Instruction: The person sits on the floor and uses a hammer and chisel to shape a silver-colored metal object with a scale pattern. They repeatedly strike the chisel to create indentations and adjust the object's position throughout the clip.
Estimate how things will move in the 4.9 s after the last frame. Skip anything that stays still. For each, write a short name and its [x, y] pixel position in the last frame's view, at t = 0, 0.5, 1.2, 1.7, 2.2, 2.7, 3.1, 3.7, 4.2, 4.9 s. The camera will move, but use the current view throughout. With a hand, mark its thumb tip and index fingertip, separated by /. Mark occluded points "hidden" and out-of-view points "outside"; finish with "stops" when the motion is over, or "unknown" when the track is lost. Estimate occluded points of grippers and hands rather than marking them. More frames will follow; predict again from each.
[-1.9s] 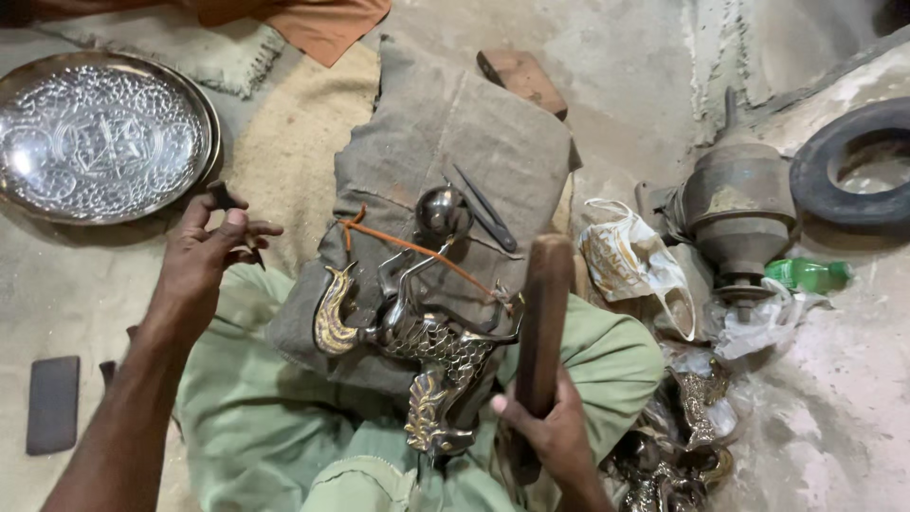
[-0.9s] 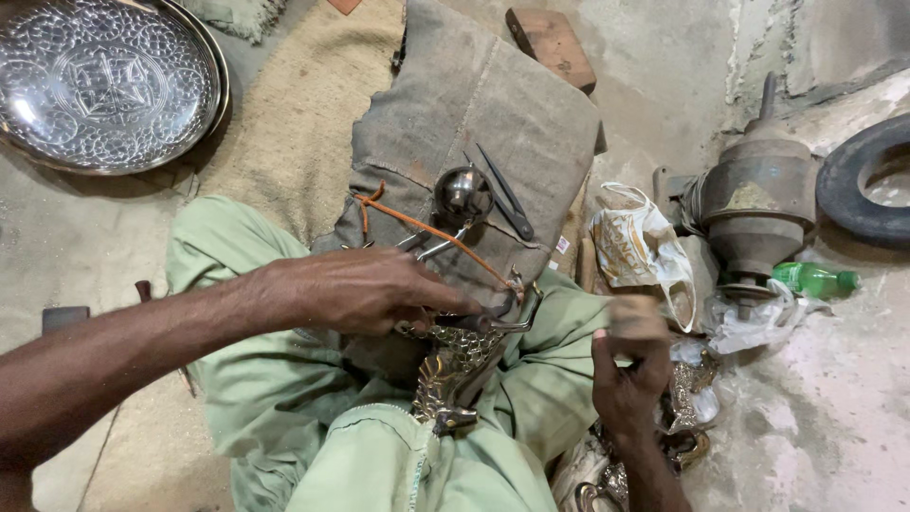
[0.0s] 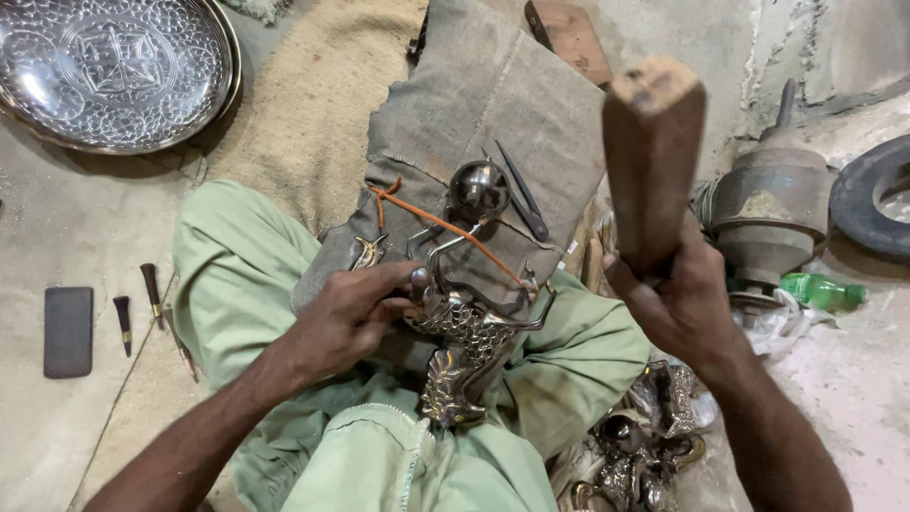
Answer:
wooden bar mallet: [651, 178] [556, 219] [536, 209] [577, 255] [567, 295] [627, 270] [598, 215] [501, 169] [457, 129] [544, 182]
dark-handled chisel: [421, 284] [379, 279] [404, 276] [442, 290] [482, 287] [487, 279] [443, 249] [378, 262] [388, 259] [437, 243]
left hand: [392, 307]/[425, 266] [402, 300]/[380, 267] [406, 303]/[411, 274] [407, 316]/[442, 272] [440, 292]/[508, 274] [445, 291]/[502, 269] [418, 276]/[447, 229] [403, 281]/[376, 256] [413, 277]/[376, 239] [418, 274]/[430, 223]
right hand: [614, 265]/[630, 220] [596, 222]/[581, 179] [605, 208]/[590, 168] [618, 282]/[617, 238] [593, 336]/[601, 300] [593, 318]/[609, 293] [609, 268]/[605, 220] [570, 164]/[540, 131] [581, 172]/[556, 139] [608, 229]/[599, 192]

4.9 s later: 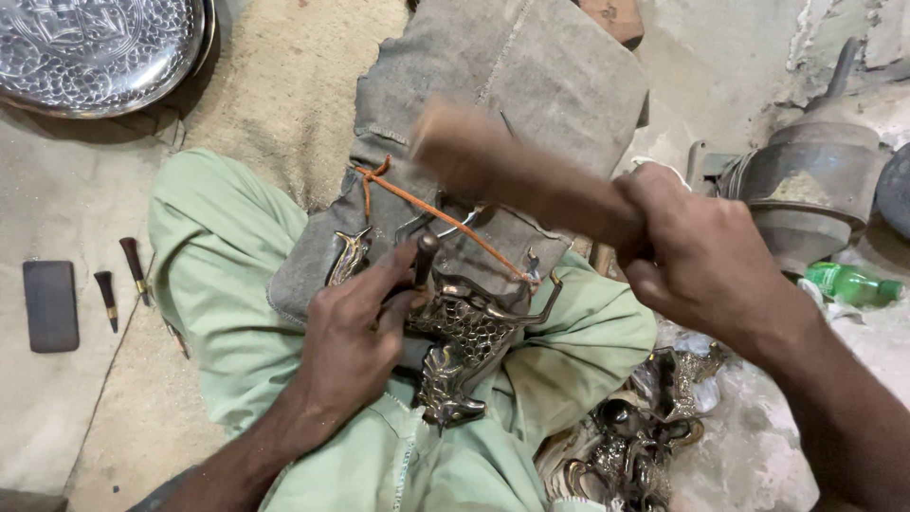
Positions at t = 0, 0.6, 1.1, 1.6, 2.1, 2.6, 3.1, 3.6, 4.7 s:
wooden bar mallet: [555, 188] [596, 236] [631, 249] [582, 292] [677, 288] [575, 213] [534, 133] [535, 116] [580, 227]
dark-handled chisel: [424, 265] [449, 273] [460, 282] [492, 284] [500, 276] [446, 233] [404, 232] [382, 238] [458, 226]
silver scale-patterned horse figurine: [466, 324] [466, 324] [466, 324] [462, 326] [470, 325] [468, 325] [464, 322] [460, 319] [455, 307]
left hand: [402, 299]/[414, 243] [413, 303]/[450, 259] [411, 310]/[461, 261] [452, 293]/[519, 269] [451, 287]/[530, 261] [431, 268]/[447, 206] [412, 269]/[395, 214] [403, 269]/[372, 217] [429, 251]/[462, 198]
right hand: [628, 249]/[621, 204] [612, 294]/[626, 253] [623, 317]/[625, 270] [573, 331]/[599, 299] [592, 319]/[618, 302] [637, 251]/[642, 197] [601, 146]/[577, 114] [595, 125]/[560, 73] [580, 288]/[606, 254]

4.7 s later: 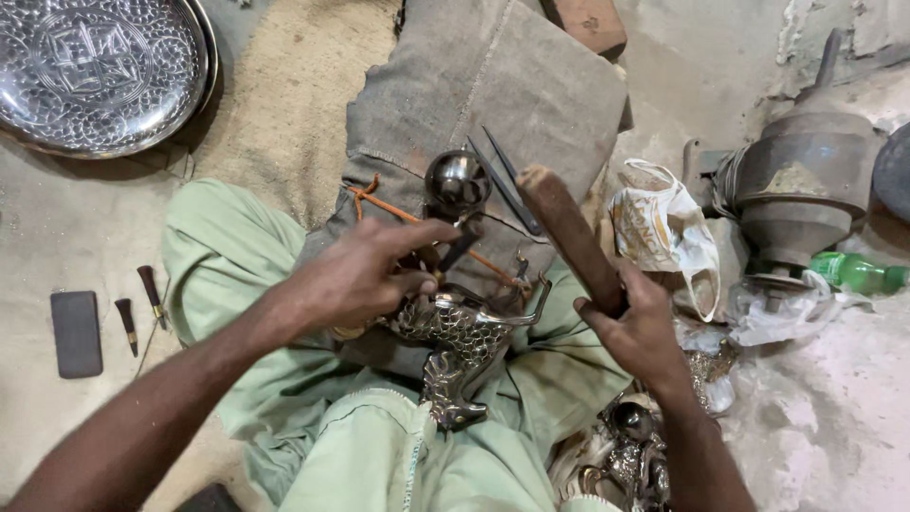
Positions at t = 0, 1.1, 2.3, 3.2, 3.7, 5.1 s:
wooden bar mallet: [573, 245] [579, 174] [551, 195] [504, 229] [555, 255] [615, 311]
dark-handled chisel: [454, 253] [439, 248] [391, 247] [384, 291] [423, 280] [471, 307]
left hand: [428, 278]/[456, 227] [420, 284]/[438, 229] [402, 277]/[380, 219] [406, 308]/[372, 270] [409, 305]/[422, 248] [431, 316]/[494, 291]
right hand: [577, 304]/[600, 270] [607, 262]/[594, 209] [600, 221]/[568, 167] [595, 257]/[570, 211] [601, 288]/[597, 230] [563, 353]/[587, 326]

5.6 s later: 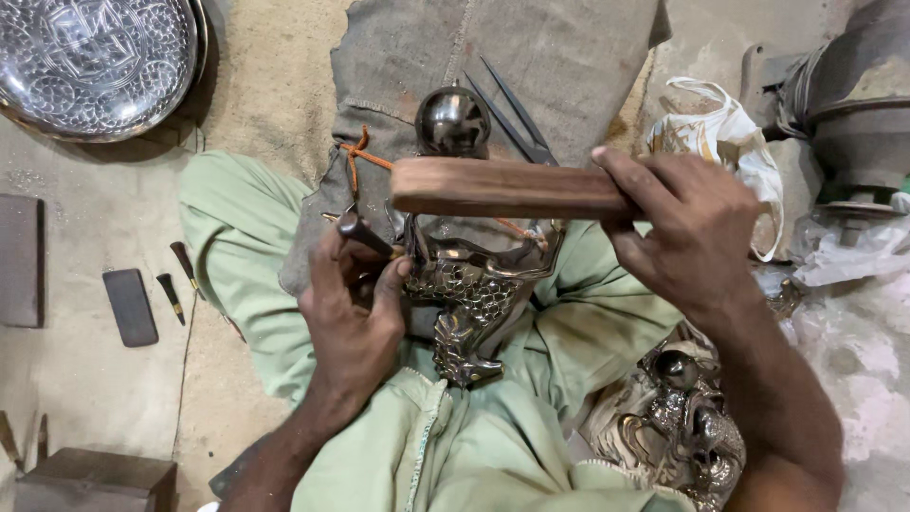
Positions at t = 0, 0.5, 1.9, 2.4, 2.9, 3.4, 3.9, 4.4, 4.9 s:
wooden bar mallet: [547, 191] [476, 129] [626, 264] [577, 275] [630, 223] [544, 154] [445, 83] [607, 133] [579, 210]
dark-handled chisel: [373, 242] [380, 241] [473, 261] [484, 260] [459, 233] [379, 218] [380, 217] [415, 202] [465, 211]
left hand: [403, 264]/[355, 217] [401, 266]/[366, 222] [412, 280]/[489, 237] [433, 263]/[517, 237] [405, 259]/[474, 213] [403, 245]/[371, 203] [410, 243]/[370, 204] [418, 239]/[406, 172] [432, 246]/[462, 189]
right hand: [613, 207]/[605, 152] [600, 119]/[565, 77] [582, 300]/[609, 274] [558, 312]/[589, 288] [590, 286]/[619, 241] [622, 192]/[600, 123] [615, 121]/[561, 53] [666, 151]/[638, 93] [626, 267]/[630, 215]

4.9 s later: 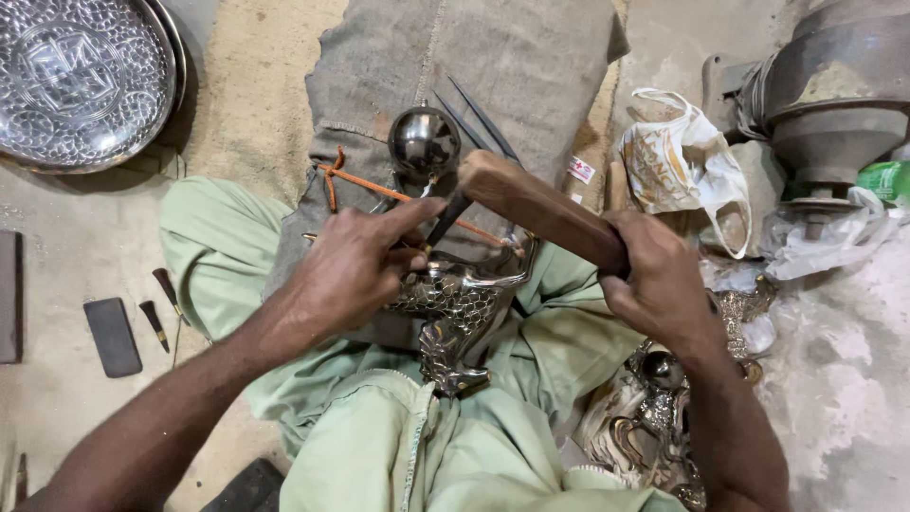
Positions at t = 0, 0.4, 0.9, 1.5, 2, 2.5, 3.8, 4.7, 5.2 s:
wooden bar mallet: [555, 218] [545, 269] [559, 290] [548, 275] [549, 201] [533, 175] [543, 207] [515, 227] [537, 209]
dark-handled chisel: [444, 223] [456, 242] [465, 250] [458, 250] [437, 220] [401, 206] [435, 217] hidden hidden
left hand: [414, 258]/[439, 202] [408, 259]/[464, 214] [424, 263]/[488, 239] [424, 258]/[490, 229] [407, 254]/[437, 199] [402, 248]/[401, 183] [401, 239]/[443, 191] [390, 311]/[335, 294] [379, 312]/[360, 289]
right hand: [603, 270]/[604, 219] [567, 317]/[589, 279] [533, 339]/[569, 307] [560, 321]/[593, 284] [576, 261]/[592, 210] [586, 232]/[586, 181] [575, 257]/[588, 212] [541, 190]/[512, 171] [532, 183]/[527, 160]

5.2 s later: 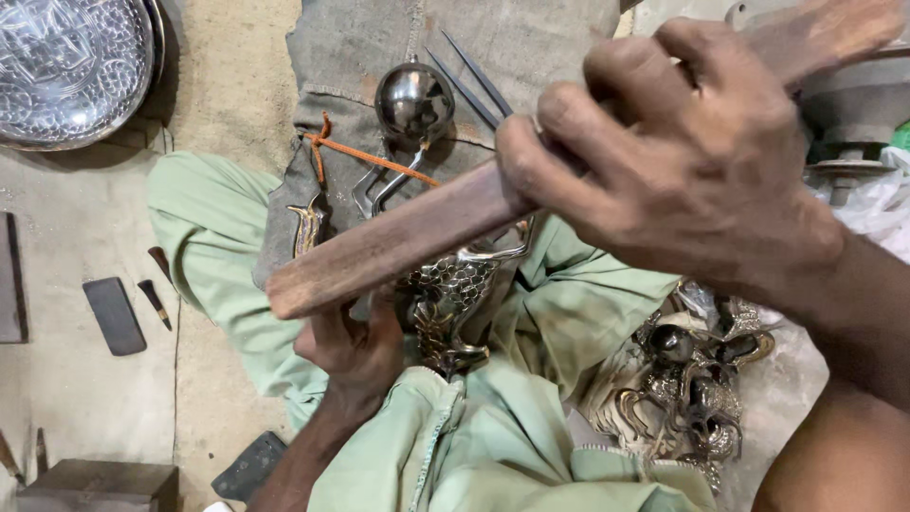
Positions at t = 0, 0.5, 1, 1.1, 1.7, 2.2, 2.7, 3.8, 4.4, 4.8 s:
wooden bar mallet: [533, 178] [547, 141] [549, 207] [599, 217] [601, 261] [576, 221] [525, 193] [548, 192] [548, 287] [535, 270]
dark-handled chisel: hidden [380, 225] [441, 217] [454, 230] [472, 250] [398, 181] hidden [414, 227] [463, 267] [462, 253]
left hand: [375, 289]/[353, 266] [389, 251]/[374, 196] [410, 251]/[444, 199] [409, 255]/[460, 214] [410, 252]/[489, 234] [404, 234]/[412, 162] [384, 275]/[342, 258] [397, 248]/[410, 206] [410, 282]/[466, 250] [430, 265]/[480, 234]
right hand: [527, 149]/[521, 122] [621, 137]/[604, 90] [607, 251]/[610, 207] [585, 270]/[602, 234] [539, 299]/[571, 284] [560, 282]/[593, 244] [575, 169]/[553, 130] [608, 211]/[611, 169] [548, 306]/[574, 282] [531, 307]/[557, 285]

